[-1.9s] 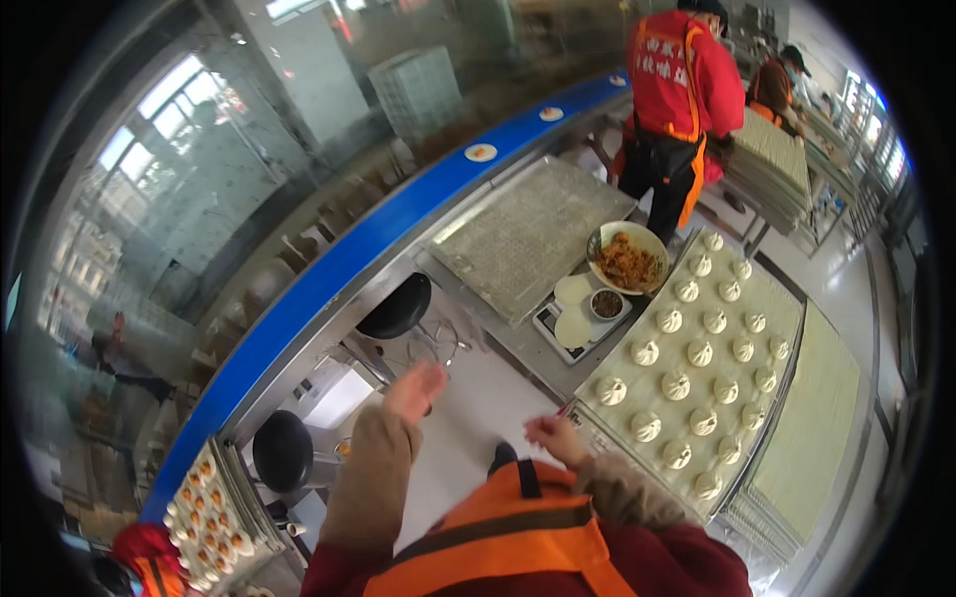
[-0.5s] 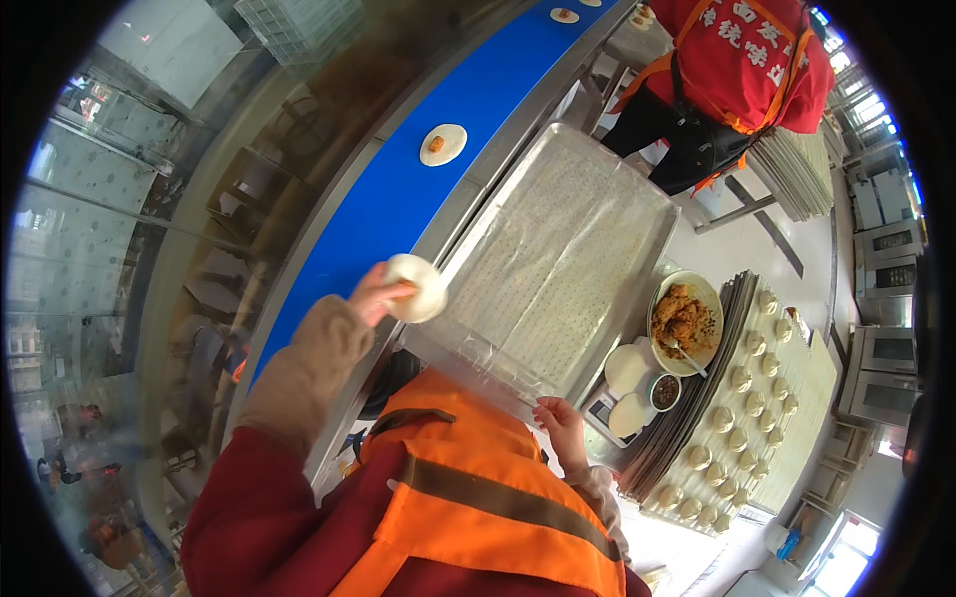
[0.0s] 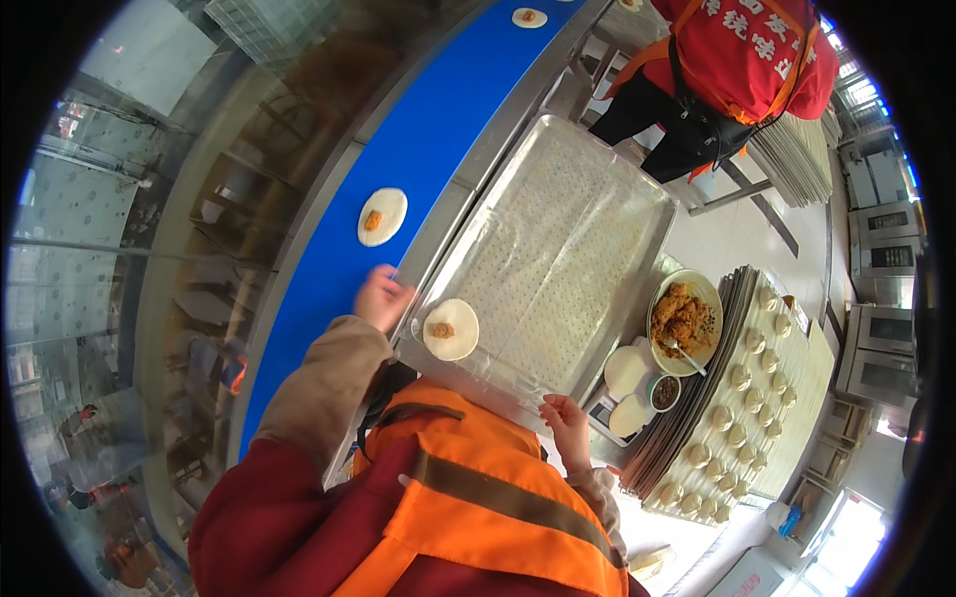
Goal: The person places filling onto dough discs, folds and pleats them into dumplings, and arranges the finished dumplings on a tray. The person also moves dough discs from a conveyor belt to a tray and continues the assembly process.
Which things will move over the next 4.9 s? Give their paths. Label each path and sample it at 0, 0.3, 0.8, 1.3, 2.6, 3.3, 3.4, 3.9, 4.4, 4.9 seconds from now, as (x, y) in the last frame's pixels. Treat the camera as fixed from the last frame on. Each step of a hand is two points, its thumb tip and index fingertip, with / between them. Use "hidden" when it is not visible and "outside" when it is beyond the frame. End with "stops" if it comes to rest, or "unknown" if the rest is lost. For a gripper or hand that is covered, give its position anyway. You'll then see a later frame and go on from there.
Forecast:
dough disc with filling: (382, 216) (358, 264) (436, 283) (470, 281) stops
dough disc with filling: (529, 18) (529, 18) (529, 18) (529, 18) (330, 283) (501, 350) stops
dough disc with filling: hidden (556, 9) (556, 9) (556, 9) (375, 192) (537, 382) stops
dough disc with filling: hidden (421, 152) (421, 152) (421, 152) (421, 152) (421, 152) (421, 152) (355, 219) (324, 313) (377, 343)
dough disc with filling: hidden hidden hidden hidden hidden (508, 51) (508, 51) (508, 51) (426, 151) (435, 210)
left hand: (411, 299)/(390, 277) (357, 273)/(335, 269) (428, 292)/(421, 259) (428, 196)/(402, 177) (343, 330)/(328, 311) (501, 372)/(491, 347) (474, 356)/(464, 330) (368, 265)/(358, 249) (326, 332)/(307, 315) (374, 364)/(366, 345)
right hand: (545, 409)/(544, 401) (531, 397)/(530, 390) (541, 401)/(541, 395) (536, 381)/(537, 376) (386, 215)/(400, 195) (532, 392)/(534, 370) (536, 379)/(544, 355) (465, 100)/(496, 96) (426, 156)/(446, 140) (435, 218)/(439, 204)

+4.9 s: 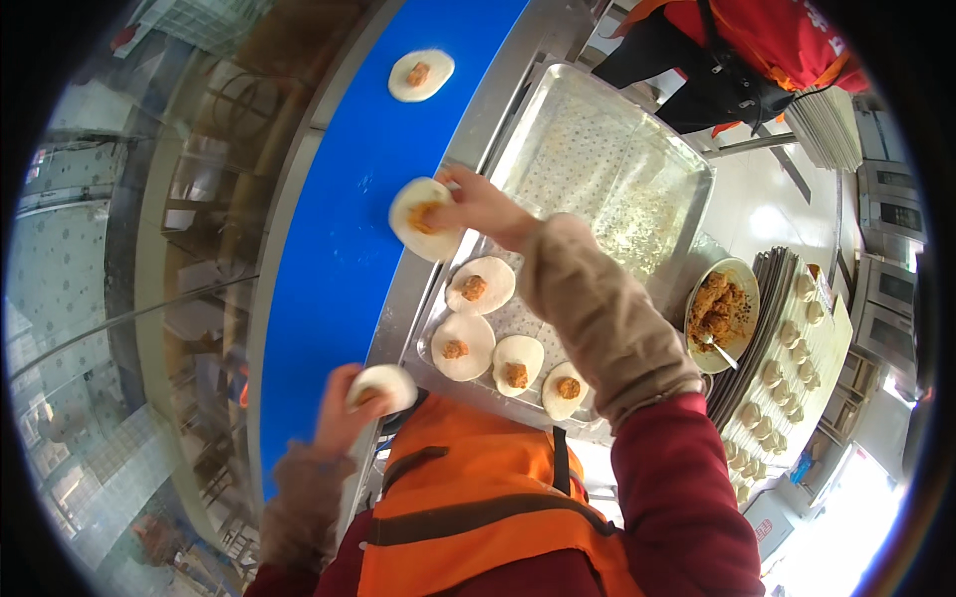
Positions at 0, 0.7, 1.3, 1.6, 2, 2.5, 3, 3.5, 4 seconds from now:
dough disc with filling: (381, 391) (532, 307) stops
dough disc with filling: (426, 218) (517, 229) stops
dough disc with filling: (420, 75) (420, 75) (322, 331) (315, 391) (549, 368) (574, 335) stops
dough disc with filling: hidden (455, 32) (408, 133) (361, 201) (553, 259) (569, 255) stops
dough disc with filling: hidden outside outside outside outside outside (344, 265) (317, 371) (371, 351)
dough disc with filling: hidden hidden outside outside outside outside (402, 123) (317, 255) (495, 175)
left hand: (382, 400)/(369, 377) (404, 263)/(368, 243) (331, 346)/(311, 332) (322, 402)/(306, 384) (544, 375)/(546, 350) (522, 329)/(511, 305) (370, 265)/(330, 247) (336, 364)/(318, 362) (361, 349)/(362, 325)
right hand: (427, 221)/(430, 195) (484, 123)/(508, 103) (409, 129)/(435, 99) (363, 206)/(374, 184) (548, 260)/(534, 235) (556, 228)/(564, 200) (383, 134)/(431, 115) (348, 250)/(341, 232) (502, 189)/(495, 167)

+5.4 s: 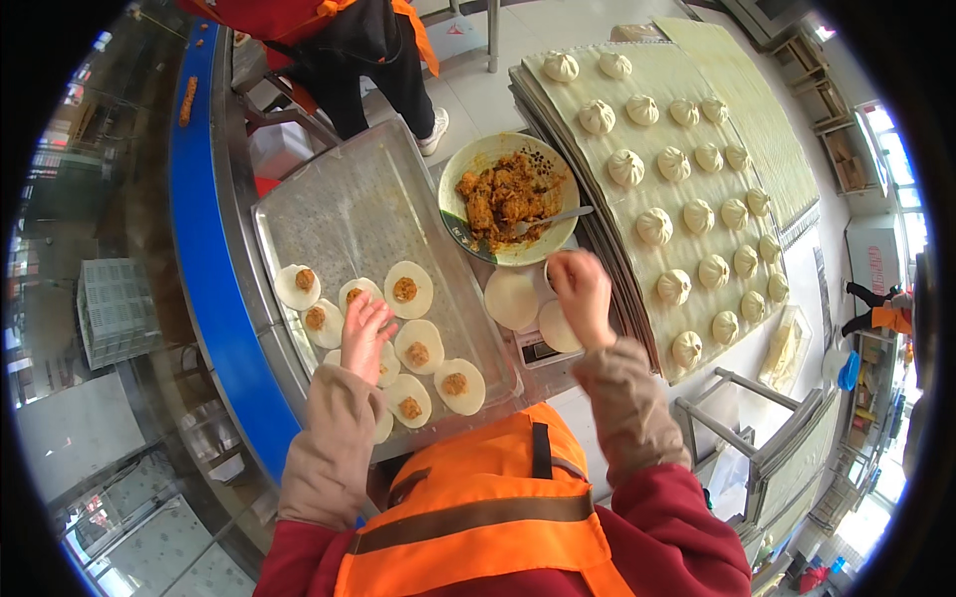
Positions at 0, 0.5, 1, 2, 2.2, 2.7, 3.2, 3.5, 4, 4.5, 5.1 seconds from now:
dough disc with filling: (360, 297) (360, 297) (366, 303) (386, 285) (427, 275) (439, 270) (421, 287) (421, 266) (444, 266) (429, 331) (442, 406)
metal spoon: (553, 219) (546, 216) (545, 241) (515, 254) (499, 259) (505, 259) (512, 243) (530, 233) (523, 254) (550, 248) (550, 248)
left hand: (384, 306)/(372, 293) (401, 328)/(405, 317) (369, 293)/(338, 284) (356, 278)/(376, 266) (406, 257)/(423, 251) (429, 250)/(438, 245) (404, 274)/(415, 262) (414, 257)/(414, 243) (441, 259)/(439, 244) (448, 325)/(443, 304) (456, 398)/(460, 370)
right hand: (551, 267)/(554, 265) (564, 225)/(569, 226) (560, 250)/(558, 224) (533, 264)/(534, 261) (523, 275)/(522, 270) (527, 275)/(526, 266) (530, 250)/(534, 235) (551, 240)/(554, 240) (533, 250)/(540, 244) (465, 327)/(466, 317) (456, 386)/(452, 370)

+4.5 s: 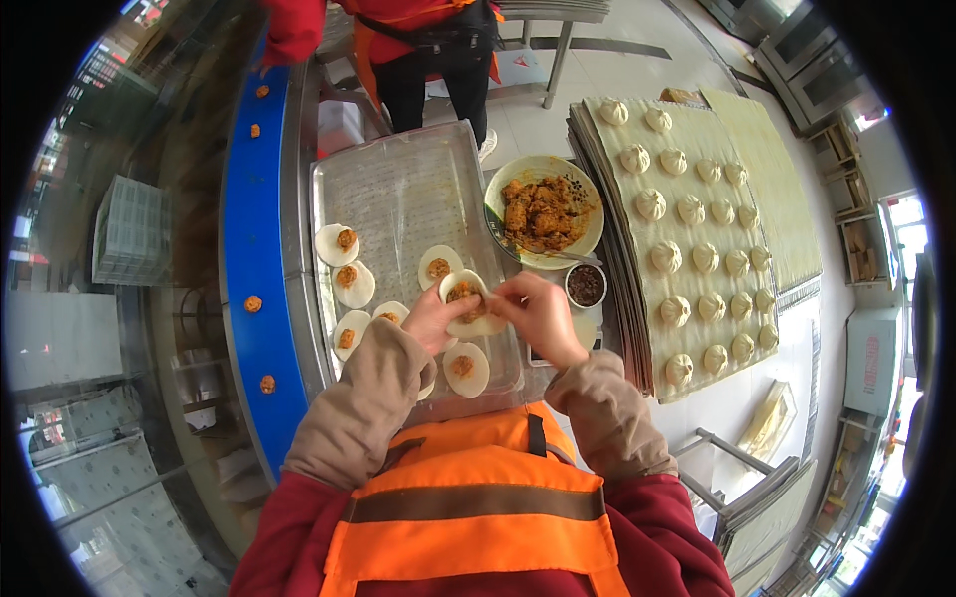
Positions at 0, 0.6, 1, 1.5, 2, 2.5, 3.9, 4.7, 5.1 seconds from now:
dough disc with filling: (463, 296) (458, 365) (446, 377) (431, 377) (429, 368) (370, 387) (383, 471) (421, 422) (435, 385)
small lump of orange filling: (255, 131) (255, 131) (255, 131) (255, 131) (255, 131) (255, 131) (357, 427) (474, 338) (533, 292)
left hand: (477, 299)/(475, 283) (468, 369)/(476, 345) (451, 366)/(463, 351) (443, 363)/(457, 346) (437, 369)/(452, 349) (383, 388)/(386, 361) (384, 478)/(376, 454) (418, 428)/(420, 401) (417, 380)/(431, 357)
right hand: (493, 302)/(495, 295) (472, 355)/(471, 341) (461, 372)/(455, 356) (449, 377)/(444, 363) (446, 365)/(449, 355) (377, 381)/(375, 363) (375, 434)/(364, 427) (529, 308)/(517, 294) (510, 367)/(510, 357)

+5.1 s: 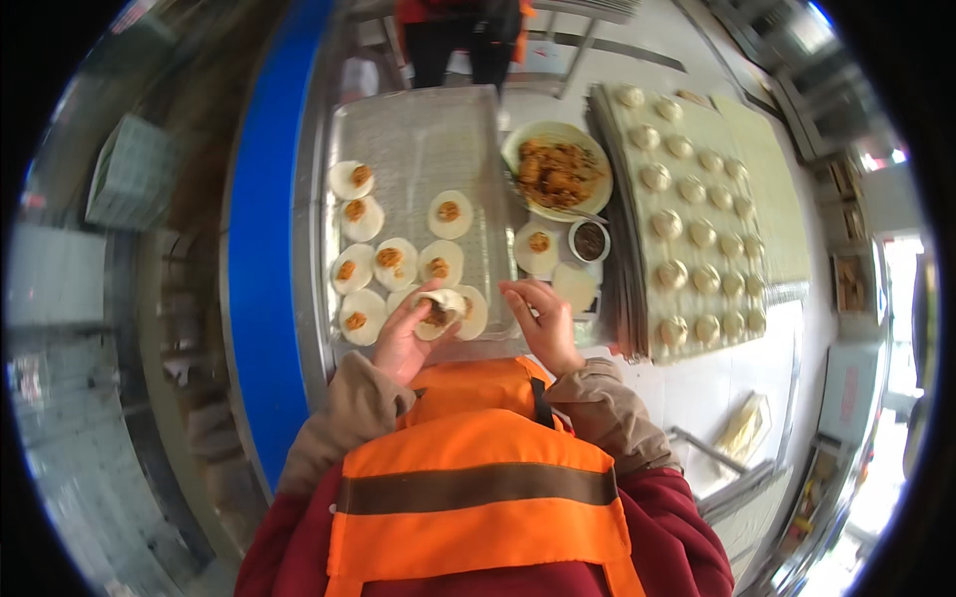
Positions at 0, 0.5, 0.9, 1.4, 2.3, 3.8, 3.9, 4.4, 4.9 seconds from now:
dough disc with filling: (438, 312) (421, 329) (448, 313) (466, 308) (454, 296) (445, 297) (442, 295) (449, 306) (440, 318)
left hand: (421, 304)/(437, 284) (410, 317)/(423, 302) (436, 302)/(449, 284) (464, 296)/(476, 279) (463, 296)/(477, 278) (396, 270)/(460, 267) (403, 266)/(462, 271) (406, 257)/(464, 285) (396, 259)/(473, 291)
right hand: (514, 304)/(513, 295) (603, 339)/(590, 334) (617, 341)/(612, 339) (495, 319)/(499, 298) (472, 307)/(472, 297) (462, 305)/(462, 290) (459, 306)/(458, 295) (458, 306)/(451, 294) (468, 316)/(455, 303)

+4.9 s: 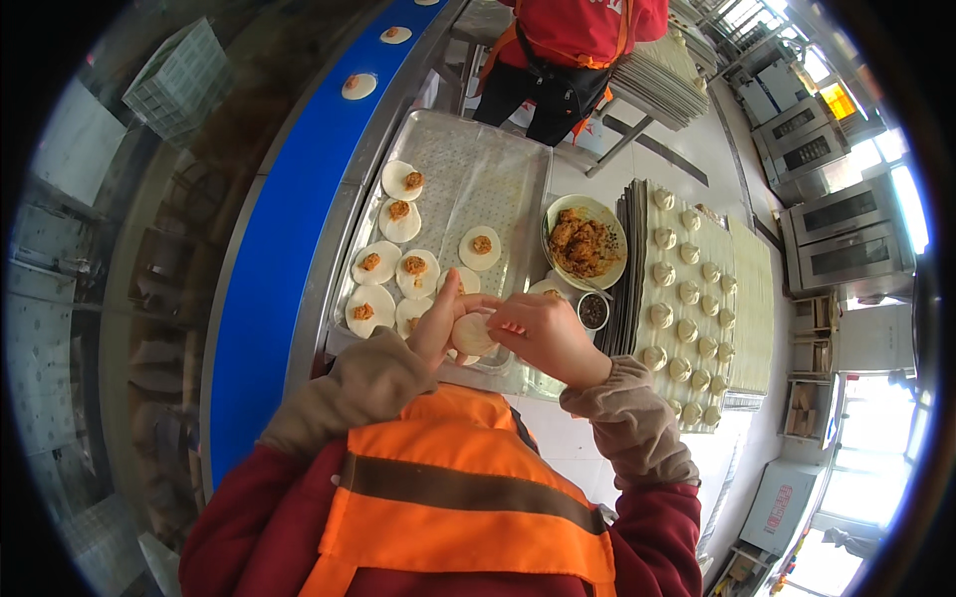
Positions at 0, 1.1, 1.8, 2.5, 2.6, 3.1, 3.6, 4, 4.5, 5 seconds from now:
dough disc with filling: (474, 333) (482, 353) (488, 354) (490, 349) (487, 350) (483, 353) (510, 356) (534, 346) (562, 326) (576, 321)
left hand: (454, 268)/(503, 320) (471, 303)/(499, 331) (475, 306)/(506, 333) (482, 294)/(512, 328) (478, 296)/(509, 326) (474, 304)/(500, 329) (500, 310)/(521, 342) (520, 305)/(541, 332) (554, 288)/(570, 313) (565, 284)/(584, 305)
right hand: (502, 338)/(496, 323) (487, 370)/(492, 352) (493, 367)/(500, 355) (496, 354)/(503, 347) (495, 357)/(500, 349) (490, 361)/(494, 355) (582, 325)/(585, 319) (580, 320)/(581, 320) (600, 317)/(600, 314) (606, 322)/(604, 313)

